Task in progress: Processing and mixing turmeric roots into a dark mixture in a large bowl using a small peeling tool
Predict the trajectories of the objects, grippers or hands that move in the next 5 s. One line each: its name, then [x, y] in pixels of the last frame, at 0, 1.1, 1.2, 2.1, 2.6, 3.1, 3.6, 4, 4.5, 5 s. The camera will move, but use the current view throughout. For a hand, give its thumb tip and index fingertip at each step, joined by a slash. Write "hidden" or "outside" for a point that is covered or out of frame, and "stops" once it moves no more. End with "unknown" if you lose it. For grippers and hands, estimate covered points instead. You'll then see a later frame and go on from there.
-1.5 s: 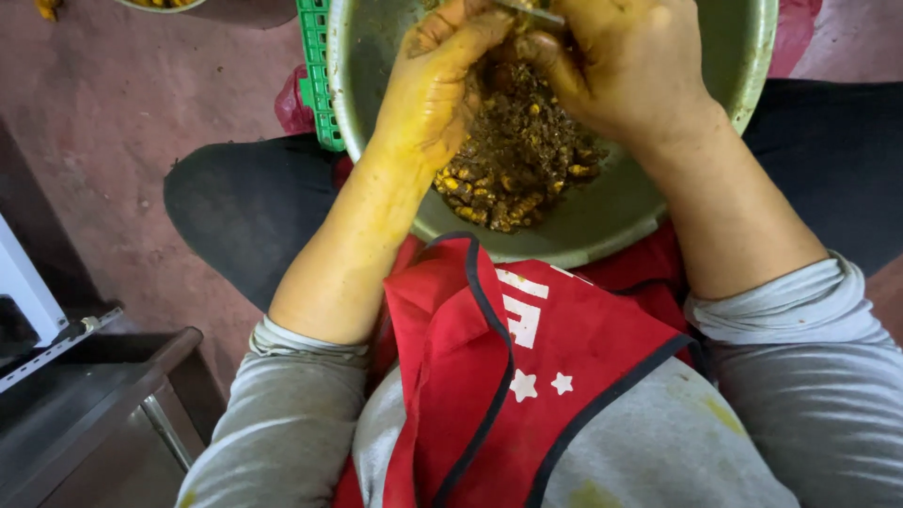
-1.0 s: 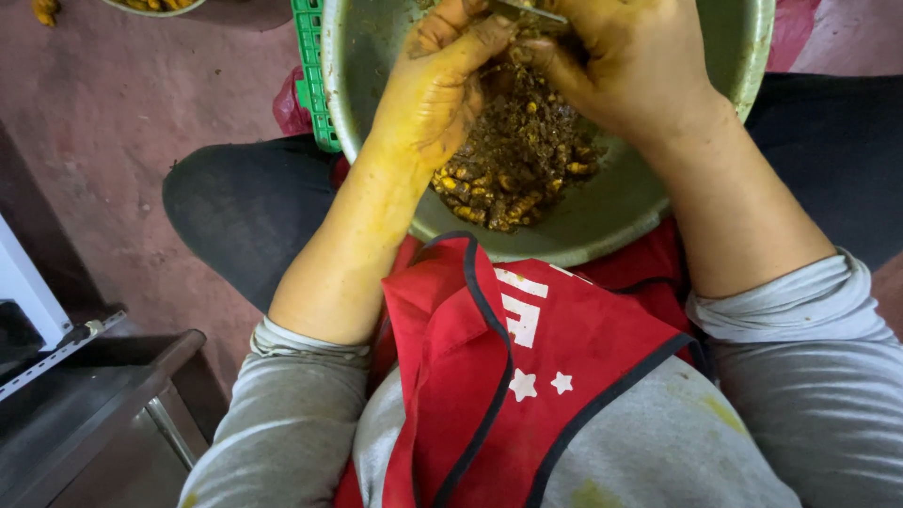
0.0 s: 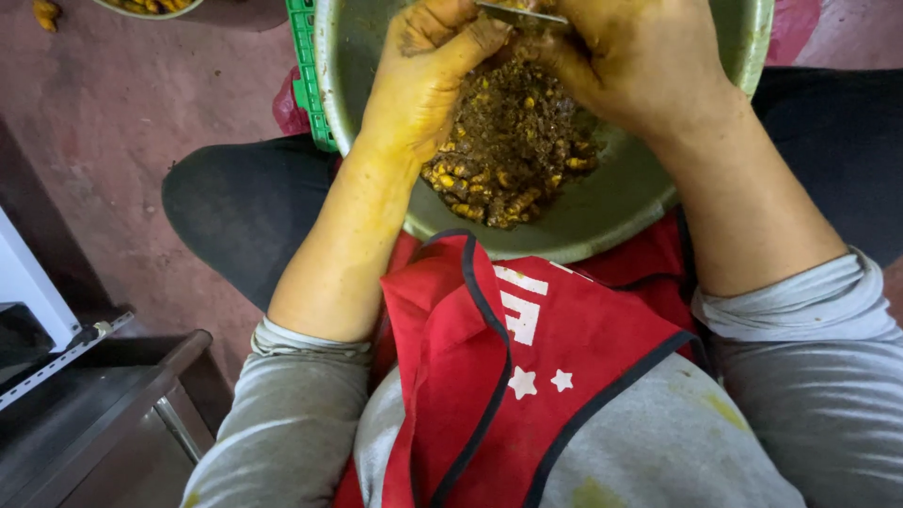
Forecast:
small metal peeling knife: [533, 13] [535, 10] [535, 10] [546, 7] [553, 5] [555, 2] [521, 28] [529, 35] [527, 39] hidden

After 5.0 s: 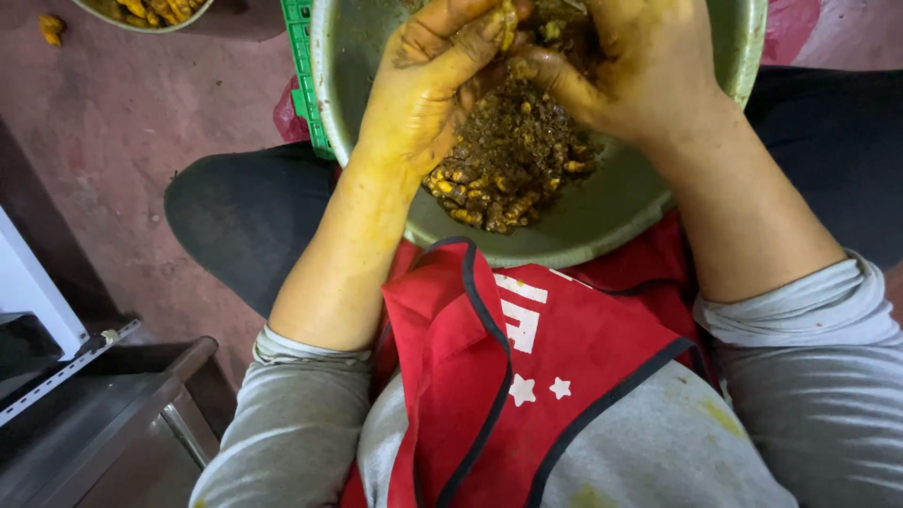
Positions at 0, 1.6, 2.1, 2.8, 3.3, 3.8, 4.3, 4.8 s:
small metal peeling knife: hidden hidden [540, 13] [517, 34] [545, 28] [529, 39] [522, 35] outside
left hand: [499, 29]/outside [494, 18]/outside [506, 33]/[505, 7] [500, 35]/[502, 14] [503, 37]/[504, 11] [505, 32]/outside [506, 35]/outside [504, 28]/outside

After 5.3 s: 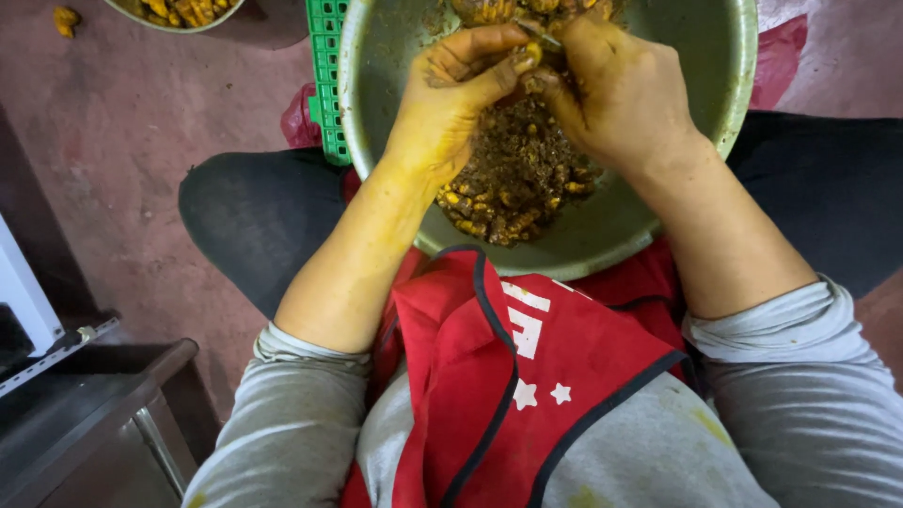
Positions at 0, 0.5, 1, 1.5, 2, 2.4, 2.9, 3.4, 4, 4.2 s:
small metal peeling knife: [545, 37] [558, 22] [549, 26] [583, 63] [583, 65] [568, 69] [563, 73] [558, 78] [559, 77] [574, 66]
small turmeric root piece: [531, 54] [552, 54] [529, 52] [511, 50] hidden hidden hidden hidden hidden hidden
left hand: [525, 69]/[522, 38] [539, 73]/[542, 30] [515, 46]/[525, 15] [485, 95]/[502, 51] [501, 46]/[517, 42] [473, 98]/[502, 86] [349, 18]/[345, 1] [486, 221]/[471, 120] [485, 200]/[508, 128] [503, 210]/[513, 152]
right hand: [543, 72]/[570, 59] [557, 48]/[584, 73] [552, 52]/[538, 23] [583, 77]/[596, 8] [574, 107]/[602, 67] [564, 114]/[583, 68] [561, 115]/[588, 77] [554, 120]/[587, 87] [549, 118]/[584, 80] [565, 111]/[568, 58]

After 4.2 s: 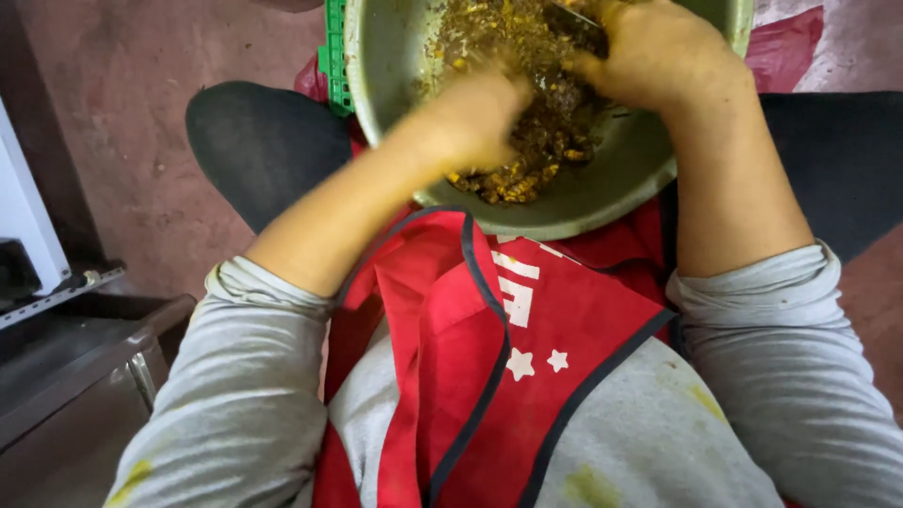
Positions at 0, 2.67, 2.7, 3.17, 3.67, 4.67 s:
small metal peeling knife: [581, 18] [617, 9] [616, 8] [611, 13] [605, 18] outside
dark pile of turmeric peelings and bits: [525, 113] [501, 83] [500, 82] [519, 86] [495, 89] [502, 107]
left hand: [501, 167]/[517, 110] [555, 169]/[584, 164] [560, 170]/[578, 160] [482, 138]/[485, 137] [596, 168]/[578, 169] outside
right hand: [569, 64]/[577, 13] [579, 41]/[613, 12] [579, 41]/[612, 12] unknown

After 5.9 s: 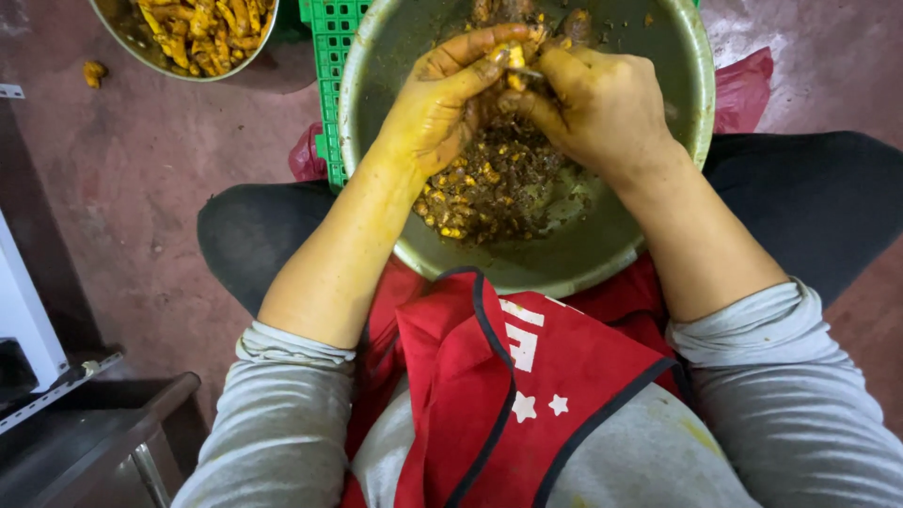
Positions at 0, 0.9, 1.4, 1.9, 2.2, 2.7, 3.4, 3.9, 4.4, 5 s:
small metal peeling knife: [528, 73] [522, 85] [523, 88] [525, 93] [535, 62] [532, 77] [536, 59] [535, 61] [532, 84] [526, 93]
knobby turmeric root finger: [515, 65] [521, 62] [522, 66] [517, 65] [518, 72] [523, 74] [523, 80] [525, 82] [523, 80] [524, 71]

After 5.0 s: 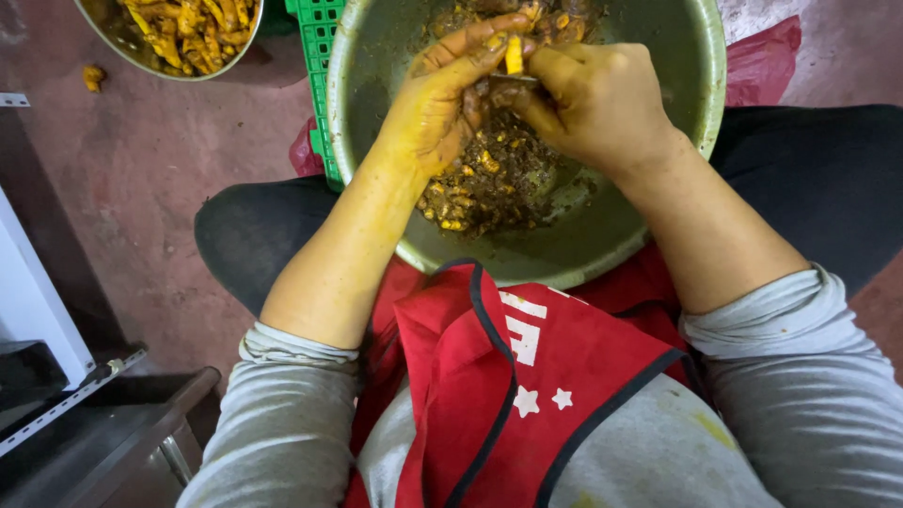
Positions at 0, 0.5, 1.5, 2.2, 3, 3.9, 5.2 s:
small metal peeling knife: [519, 78] [527, 38] [522, 73] [527, 35] [524, 59] [532, 33] [538, 21]
knobby turmeric root finger: [515, 54] [516, 65] [513, 59] [517, 61] [505, 60] [515, 47] [496, 30]
left hand: [504, 51]/[523, 21] [511, 63]/[526, 24] [504, 53]/[517, 27] [506, 59]/[508, 36] [497, 50]/[498, 37] [508, 64]/[503, 22] [487, 40]/[491, 10]
right hand: [505, 90]/[535, 74] [508, 87]/[536, 34] [512, 91]/[543, 71] [506, 93]/[548, 37] [503, 96]/[541, 75] [517, 83]/[548, 35] [519, 72]/[546, 23]

